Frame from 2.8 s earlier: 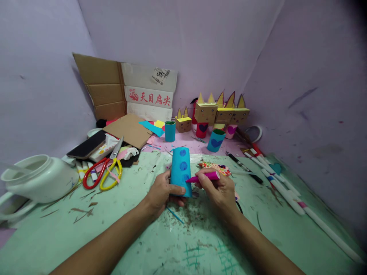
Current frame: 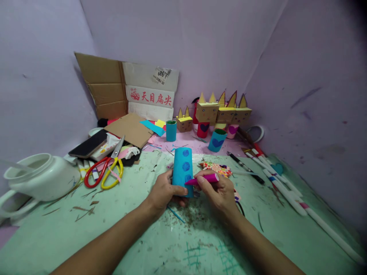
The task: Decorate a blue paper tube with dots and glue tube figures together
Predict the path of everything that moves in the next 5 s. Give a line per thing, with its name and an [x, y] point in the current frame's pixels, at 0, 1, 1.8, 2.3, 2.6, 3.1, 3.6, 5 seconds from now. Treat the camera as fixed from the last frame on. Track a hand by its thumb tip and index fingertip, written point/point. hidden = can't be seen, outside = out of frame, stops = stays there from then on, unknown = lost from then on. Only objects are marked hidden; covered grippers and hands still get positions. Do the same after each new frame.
right hand: [198, 177]/[194, 181] [198, 177]/[194, 182] [199, 175]/[196, 180] [201, 174]/[197, 180] [203, 172]/[199, 177] [201, 174]/[197, 180] [201, 173]/[197, 176] [204, 171]/[200, 175]

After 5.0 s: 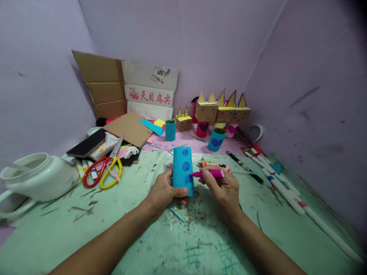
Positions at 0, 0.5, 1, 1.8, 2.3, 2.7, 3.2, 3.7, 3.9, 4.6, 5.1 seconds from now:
right hand: [203, 170]/[199, 174] [201, 172]/[196, 177] [203, 170]/[198, 175] [199, 175]/[196, 182] [200, 175]/[196, 181] [202, 172]/[199, 180] [200, 173]/[197, 180] [200, 175]/[196, 181] [198, 175]/[195, 180] [199, 175]/[196, 181] [204, 170]/[201, 176]

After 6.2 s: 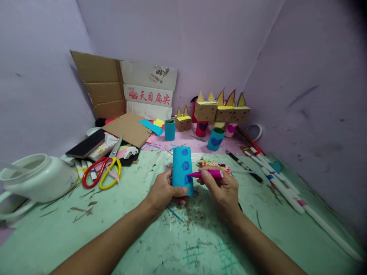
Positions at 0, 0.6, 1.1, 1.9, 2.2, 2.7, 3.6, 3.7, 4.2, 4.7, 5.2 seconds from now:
magenta marker: [206, 174] [204, 175] [203, 175] [214, 170] [205, 173] [202, 173] [207, 175] [207, 176] [204, 178] [202, 179] [200, 178]
right hand: [202, 171]/[197, 174] [199, 171]/[194, 175] [199, 172]/[194, 175] [210, 164]/[206, 167] [201, 171]/[196, 171] [198, 171]/[194, 172] [202, 171]/[198, 176] [201, 172]/[198, 177] [200, 174]/[196, 181] [196, 176]/[193, 181] [195, 175]/[192, 180]

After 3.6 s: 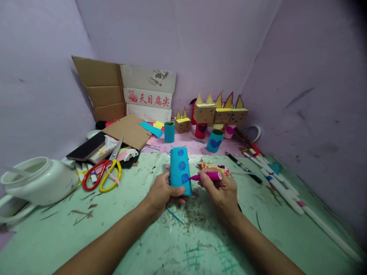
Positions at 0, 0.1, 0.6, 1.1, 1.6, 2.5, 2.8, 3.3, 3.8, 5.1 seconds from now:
magenta marker: [206, 176] [206, 177] [203, 180] [201, 180] [200, 180] [201, 177] [201, 179] [207, 176] [206, 175] [207, 169]
right hand: [201, 173]/[197, 178] [201, 174]/[197, 179] [199, 176]/[196, 183] [195, 177]/[193, 182] [194, 177]/[191, 182] [197, 174]/[192, 177] [195, 176]/[192, 181] [201, 172]/[198, 179] [201, 171]/[198, 178] [195, 172]/[197, 162]

